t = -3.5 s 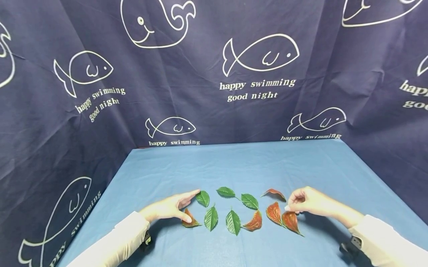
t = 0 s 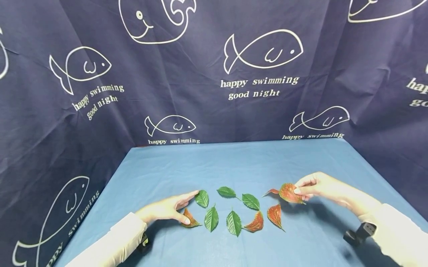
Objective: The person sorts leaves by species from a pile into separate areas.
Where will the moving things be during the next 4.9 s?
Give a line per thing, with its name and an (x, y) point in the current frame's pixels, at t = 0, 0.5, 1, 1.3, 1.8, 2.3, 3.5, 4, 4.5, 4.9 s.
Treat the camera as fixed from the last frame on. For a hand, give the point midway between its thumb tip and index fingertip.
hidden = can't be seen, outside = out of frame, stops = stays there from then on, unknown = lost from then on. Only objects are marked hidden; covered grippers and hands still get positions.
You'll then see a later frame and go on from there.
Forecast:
broad red leaf: (290, 194) (286, 177) (282, 167) (280, 162) (274, 154) (269, 150) (259, 146) (259, 146) (262, 148) (264, 151)
right hand: (300, 194) (294, 176) (291, 165) (289, 160) (283, 152) (279, 148) (268, 145) (267, 144) (269, 146) (269, 149)

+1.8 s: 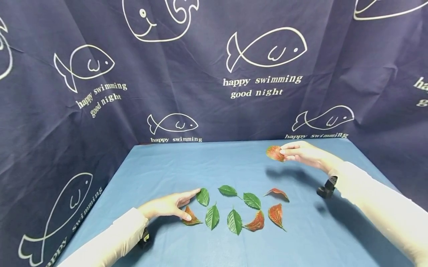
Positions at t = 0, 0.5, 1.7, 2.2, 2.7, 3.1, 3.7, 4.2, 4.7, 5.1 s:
broad red leaf: (276, 154) (272, 149) (261, 145) (261, 145) (264, 147) (266, 150) stops
right hand: (285, 152) (281, 148) (271, 144) (269, 144) (271, 146) (272, 148) (274, 150) stops

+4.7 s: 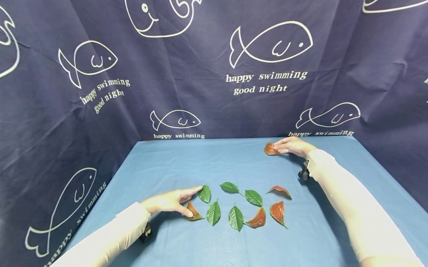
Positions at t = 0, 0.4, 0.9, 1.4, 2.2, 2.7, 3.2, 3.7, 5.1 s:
right hand: (279, 148) (280, 146) (284, 142) (283, 140) (284, 142) (283, 145) (286, 156) (288, 168) (291, 192)

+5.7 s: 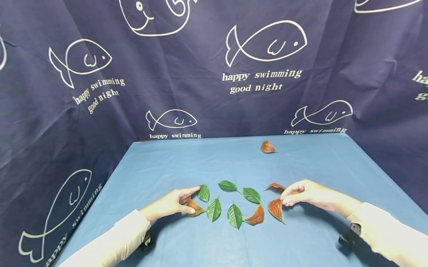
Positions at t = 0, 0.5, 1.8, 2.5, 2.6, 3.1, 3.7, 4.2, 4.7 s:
pointed red leaf: (276, 209) (275, 211) (274, 209) (272, 206) (272, 205) (271, 198) (272, 183) (270, 176) (269, 164)
right hand: (289, 201) (288, 203) (286, 209) (283, 207) (283, 207) (282, 200) (284, 183) (281, 173) (280, 162)

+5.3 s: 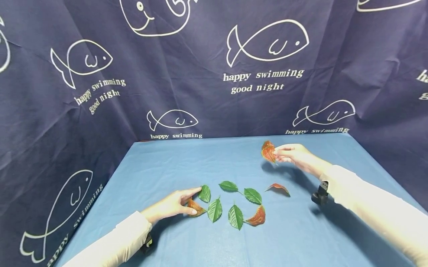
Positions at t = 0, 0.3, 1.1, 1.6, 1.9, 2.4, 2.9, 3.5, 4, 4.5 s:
pointed red leaf: (269, 154) (269, 151) (261, 144) (257, 143) (257, 142) (254, 144) stops
right hand: (278, 153) (278, 150) (268, 142) (264, 141) stops

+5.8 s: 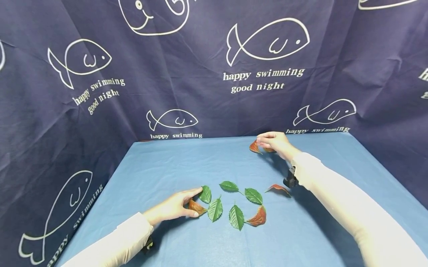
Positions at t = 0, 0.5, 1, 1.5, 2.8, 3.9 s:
right hand: (262, 139) (263, 143) (262, 144) (265, 147) (279, 166) (284, 177)

